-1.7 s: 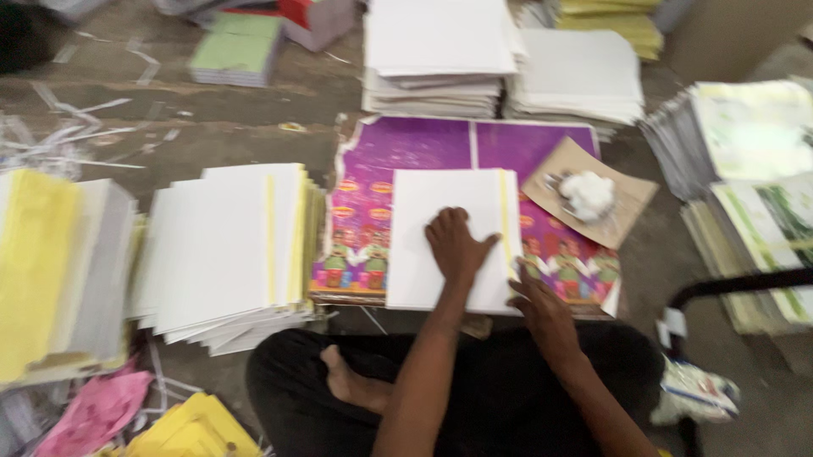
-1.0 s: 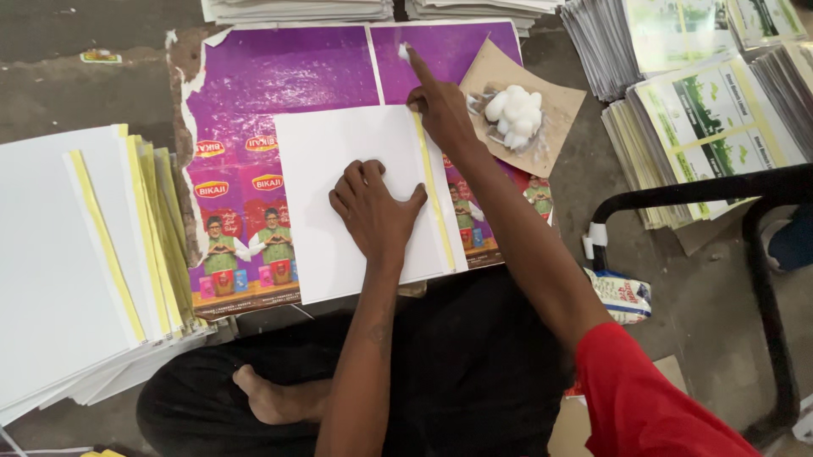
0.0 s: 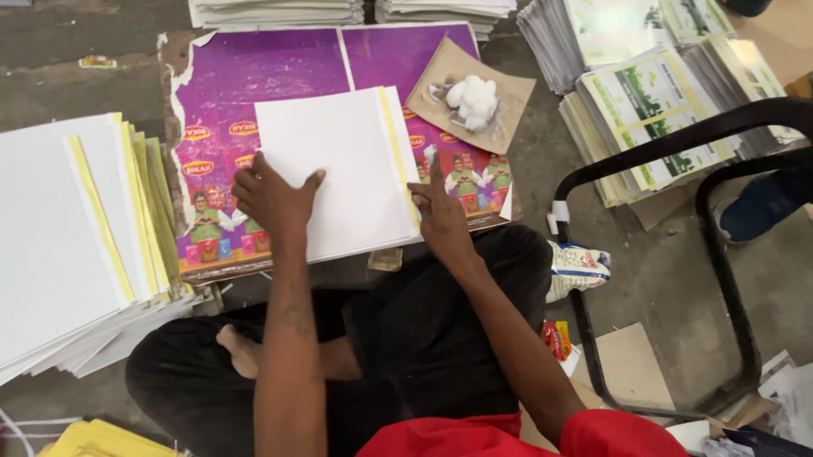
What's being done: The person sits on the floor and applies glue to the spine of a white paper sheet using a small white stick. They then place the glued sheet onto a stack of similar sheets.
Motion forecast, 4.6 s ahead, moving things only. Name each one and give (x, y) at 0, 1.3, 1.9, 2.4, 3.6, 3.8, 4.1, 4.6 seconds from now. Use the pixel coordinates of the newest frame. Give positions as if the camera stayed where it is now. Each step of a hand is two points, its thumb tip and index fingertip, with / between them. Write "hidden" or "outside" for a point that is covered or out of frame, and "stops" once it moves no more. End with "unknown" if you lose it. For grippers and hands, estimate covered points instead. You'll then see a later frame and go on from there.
white paper sheet with yellow strip: (337, 174) (132, 204) stops
left hand: (320, 173)/(267, 163) (365, 139)/(362, 128) (351, 157)/(356, 130) (399, 164)/(348, 146) (381, 167)/(374, 165) (384, 172)/(366, 154) stops
right hand: (415, 197)/(439, 150) (394, 106)/(385, 82) (416, 163)/(387, 152) (434, 253)/(411, 226) (402, 187)/(419, 141) (400, 177)/(419, 126) (387, 139)/(404, 83) (375, 92)/(367, 49)

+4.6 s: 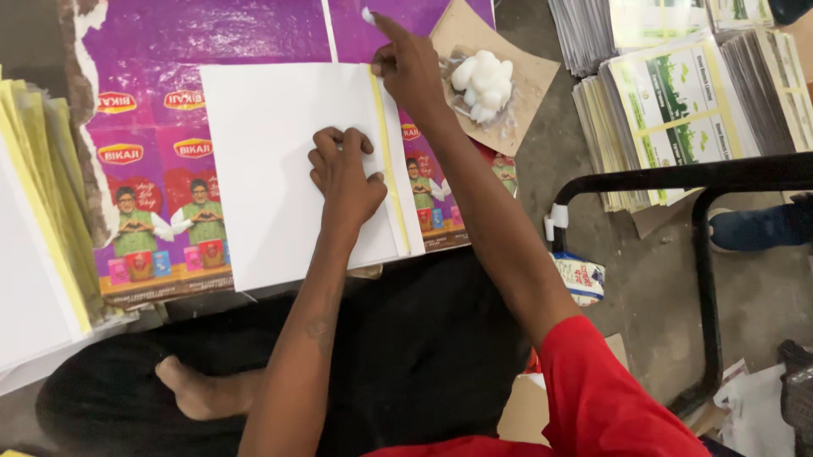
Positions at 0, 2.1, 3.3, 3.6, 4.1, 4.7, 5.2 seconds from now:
white paper sheet with yellow strip: (309, 171) (48, 241) (35, 236) stops
left hand: (378, 182)/(366, 151) (82, 247)/(12, 213) (354, 179)/(366, 146) (357, 178)/(365, 148) (423, 186)/(362, 157) (400, 183)/(383, 174) (394, 184)/(375, 165)
right hand: (374, 66)/(372, 10) (516, 120)/(513, 98) (429, 108)/(399, 104) (436, 197)/(403, 205) (466, 253)/(448, 251) (434, 197)/(455, 148) (405, 183)/(438, 123)

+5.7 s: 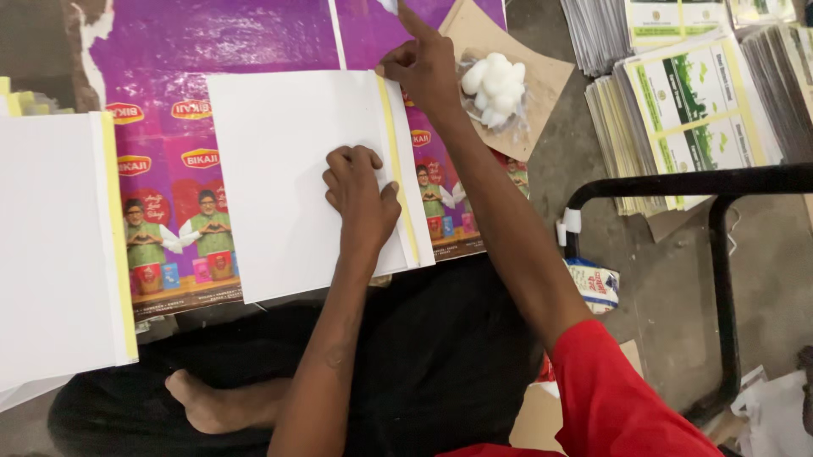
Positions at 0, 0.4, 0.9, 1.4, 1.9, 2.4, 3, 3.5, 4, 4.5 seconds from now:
white paper sheet with yellow strip: (316, 182) (316, 177) (318, 187) (318, 176) (334, 182) (144, 206) outside outside stops
left hand: (394, 188)/(377, 160) (395, 187)/(388, 163) (390, 185)/(387, 163) (385, 185)/(383, 162) (303, 209)/(230, 199) (51, 241)/outside (142, 225)/(48, 203) (248, 210)/(205, 169) (363, 185)/(369, 156) (358, 186)/(365, 155)
right hand: (377, 64)/outside (418, 197)/(426, 131) (418, 265)/(442, 210) (394, 76)/(415, 6) (477, 265)/(506, 230) (464, 280)/(528, 251) (421, 308)/(490, 275) (458, 183)/(462, 138) (414, 98)/(407, 75) (439, 217)/(408, 215)

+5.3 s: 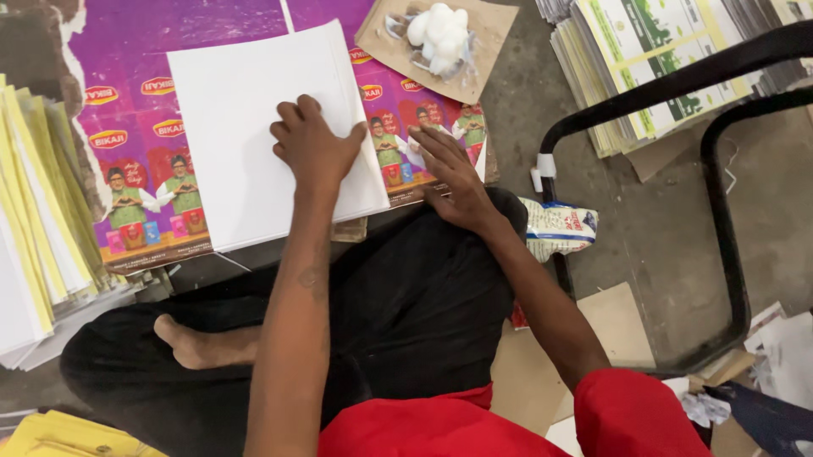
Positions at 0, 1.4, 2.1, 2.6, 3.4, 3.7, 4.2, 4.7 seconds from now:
white paper sheet with yellow strip: (277, 135) (267, 128) (282, 145) (66, 214) stops
left hand: (363, 132)/(312, 109) (341, 136)/(320, 119) (246, 179)/(178, 168) outside (302, 123)/(304, 103) (297, 131)/(302, 103) (303, 127)/(307, 107) (304, 129)/(308, 103)
right hand: (419, 186)/(417, 148) (350, 142)/(360, 41) (361, 225)/(403, 150) (379, 198)/(408, 140) (342, 47)/(331, 31) (371, 81)/(335, 76) (394, 248)/(362, 216) (372, 133)/(378, 76)

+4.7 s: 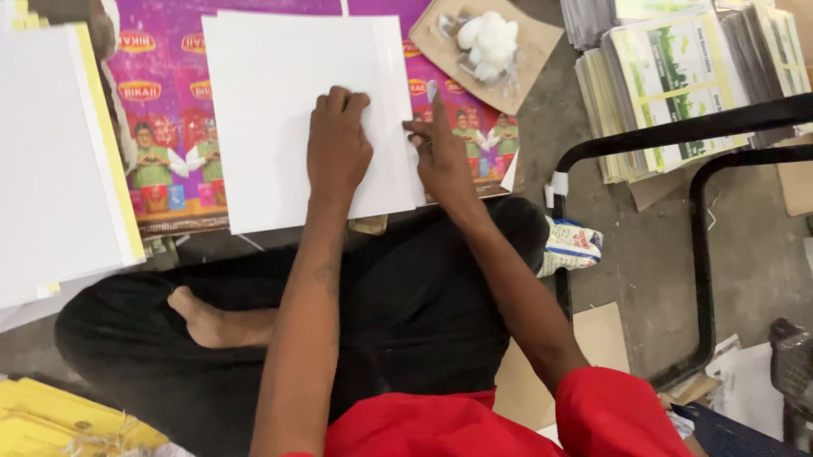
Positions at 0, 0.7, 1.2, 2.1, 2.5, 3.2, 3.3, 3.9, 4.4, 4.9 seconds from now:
white paper sheet with yellow strip: (311, 121) (308, 127) (306, 116) (299, 106) (297, 118) (295, 158) (268, 168) (14, 191) (38, 182) (95, 209)
left hand: (355, 123)/(365, 98) (398, 111)/(362, 111) (384, 114)/(362, 103) (376, 115)/(367, 102) (373, 115)/(365, 104) (273, 159)/(202, 141) (254, 159)/(177, 127) (61, 177)/outside (116, 163)/(22, 136) (372, 129)/(380, 105)
right hand: (417, 137)/(439, 83) (388, 141)/(446, 84) (392, 115)/(442, 49) (388, 110)/(391, 44) (389, 204)/(404, 145) (438, 210)/(487, 175) (435, 214)/(484, 181) (442, 211)/(501, 180) (472, 166)/(476, 122) (403, 56)/(391, 27)

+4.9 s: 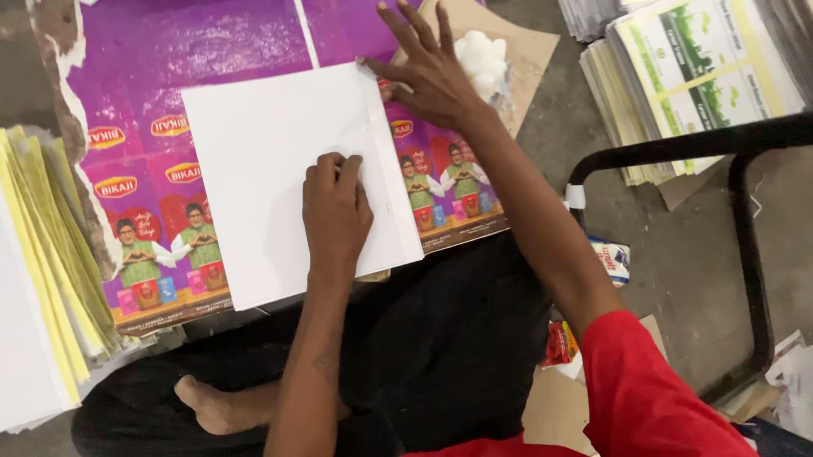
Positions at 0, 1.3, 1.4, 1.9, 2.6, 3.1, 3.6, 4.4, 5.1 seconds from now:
white paper sheet with yellow strip: (302, 184) (302, 184) (302, 184) (320, 179) (317, 193) (318, 188) (317, 189) (302, 188) (305, 183)
left hand: (354, 179)/(358, 154) (410, 173)/(358, 152) (404, 168)/(360, 151) (400, 165)/(364, 148) (414, 168)/(367, 158) (403, 171)/(370, 155) (404, 178)/(393, 178) (383, 179)/(361, 163) (382, 184)/(375, 157)
right hand: (381, 89)/(363, 62) (456, 247)/(466, 203) (458, 226)/(477, 179) (416, 184)/(435, 137) (410, 190)/(449, 130) (411, 190)/(445, 132) (408, 190)/(440, 132) (391, 165)/(416, 103) (365, 72)/(370, 14)

